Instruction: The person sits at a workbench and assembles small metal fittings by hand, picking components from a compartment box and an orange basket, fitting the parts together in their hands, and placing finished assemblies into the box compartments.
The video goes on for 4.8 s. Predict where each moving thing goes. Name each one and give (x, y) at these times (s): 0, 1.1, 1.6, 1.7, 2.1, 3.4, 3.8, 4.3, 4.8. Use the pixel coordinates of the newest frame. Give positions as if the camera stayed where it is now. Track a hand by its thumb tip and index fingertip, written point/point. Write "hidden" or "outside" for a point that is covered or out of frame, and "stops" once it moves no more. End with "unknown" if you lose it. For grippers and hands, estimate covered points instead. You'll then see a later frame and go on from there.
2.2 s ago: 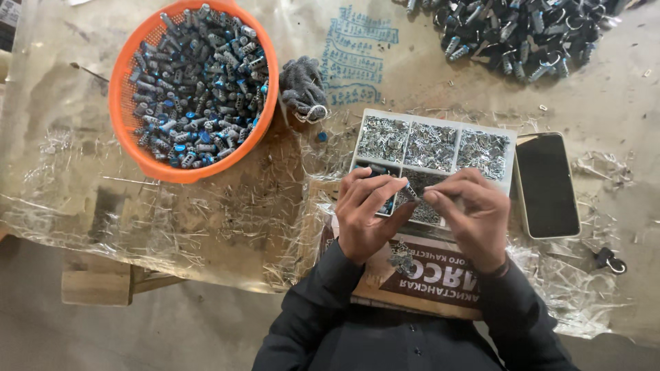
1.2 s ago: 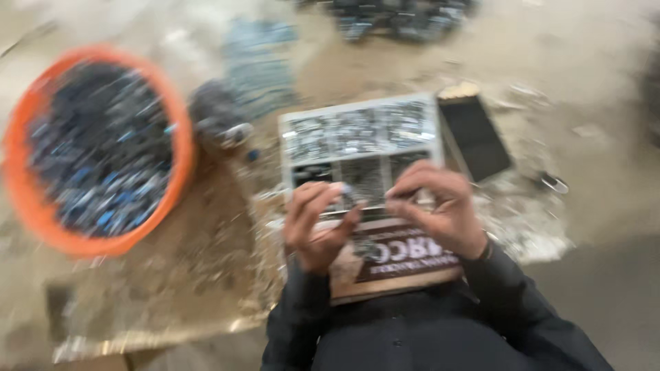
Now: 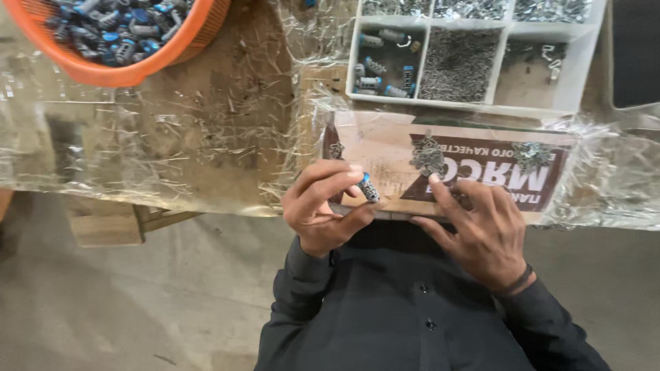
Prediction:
grey lock cylinder with blue cap: (368, 189) (471, 233) (471, 229) (468, 228) (305, 200) (451, 232) (454, 238) (410, 214) (441, 229)
left hand: (376, 202)/(355, 173) (465, 252)/(474, 215) (462, 240)/(474, 214) (452, 239)/(457, 212) (320, 208)/(292, 190) (449, 247)/(452, 214) (447, 248)/(455, 220) (412, 228)/(404, 197) (440, 244)/(441, 211)
right hand: (425, 221)/(437, 184) (476, 229)/(491, 224) (486, 231)/(488, 218) (483, 231)/(484, 218) (362, 215)/(357, 172) (470, 238)/(477, 235) (470, 241)/(471, 224) (438, 230)/(442, 210) (469, 224)/(480, 220)

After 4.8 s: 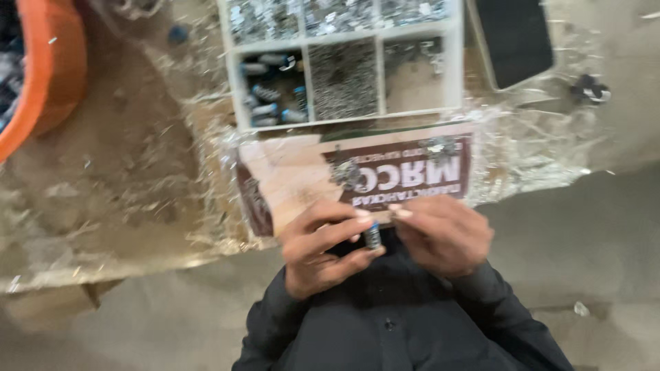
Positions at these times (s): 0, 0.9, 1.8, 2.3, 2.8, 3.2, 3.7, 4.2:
grey lock cylinder with blue cap: (372, 235) (374, 228) (346, 229) (351, 229) (377, 228) (380, 231) (387, 236) (379, 230)
left hand: (376, 249)/(367, 218) (376, 239)/(366, 211) (355, 242)/(337, 213) (361, 239)/(345, 214) (379, 239)/(368, 213) (384, 243)/(372, 215) (385, 247)/(381, 222) (383, 242)/(373, 214)
right hand: (400, 220)/(407, 216) (387, 215)/(395, 213) (384, 213)/(390, 190) (397, 240)/(397, 238) (398, 233)/(408, 230) (392, 227)/(400, 226) (399, 232)/(395, 215) (406, 226)/(427, 184)

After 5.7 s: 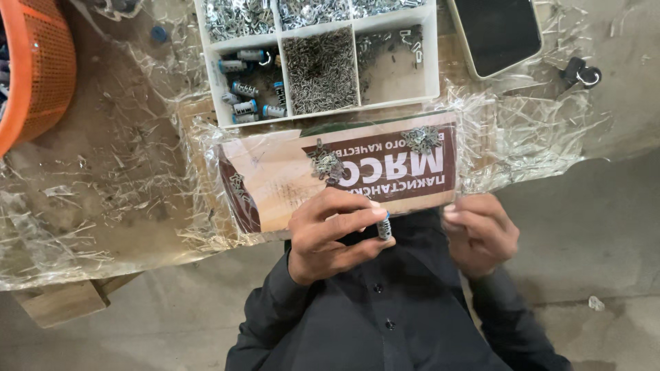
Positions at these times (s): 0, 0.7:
right hand: (440, 214)/(450, 213) (401, 223)/(424, 224)

